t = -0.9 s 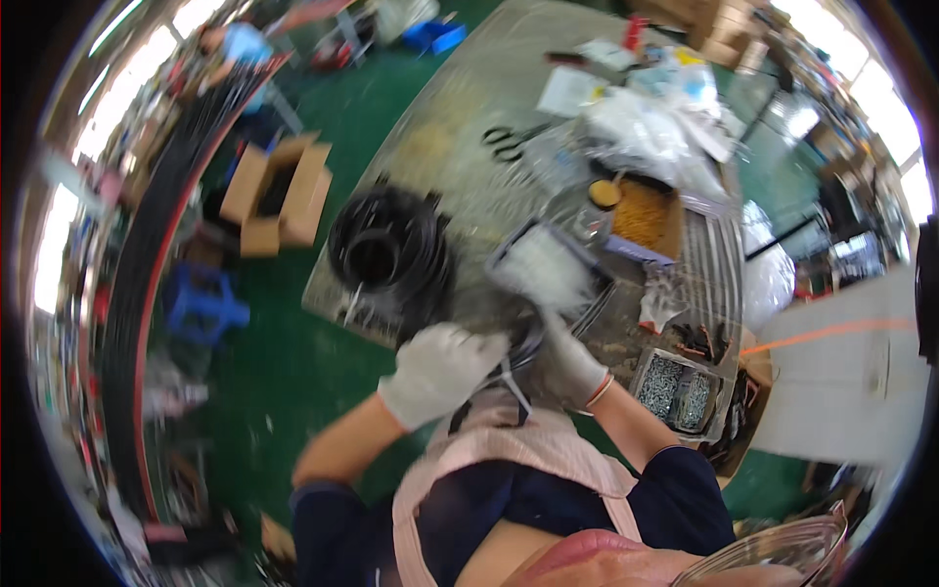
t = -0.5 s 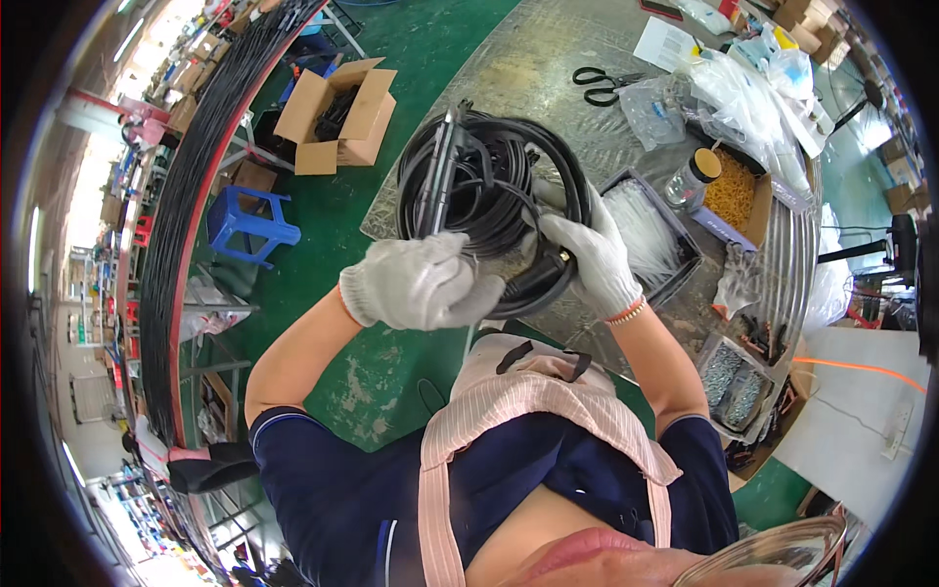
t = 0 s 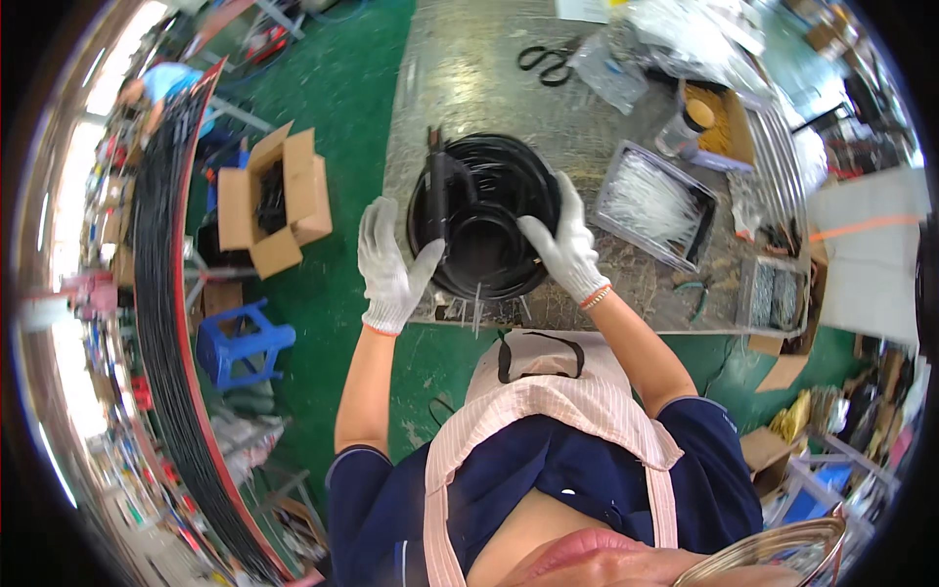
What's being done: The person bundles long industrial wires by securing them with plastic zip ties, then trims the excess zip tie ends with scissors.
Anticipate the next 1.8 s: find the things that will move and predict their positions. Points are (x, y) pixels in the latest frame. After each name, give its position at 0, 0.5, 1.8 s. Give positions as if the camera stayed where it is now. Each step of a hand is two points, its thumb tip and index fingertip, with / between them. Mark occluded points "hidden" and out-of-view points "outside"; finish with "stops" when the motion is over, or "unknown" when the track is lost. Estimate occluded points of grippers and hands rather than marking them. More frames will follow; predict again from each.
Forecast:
coiled black cable bundle: (484, 214) (517, 228) hidden
left hand: (439, 244)/(394, 203) (457, 187)/(420, 139) (733, 450)/(749, 445)
right hand: (526, 224)/(564, 179) (560, 262)/(589, 230) (616, 577)/(619, 574)

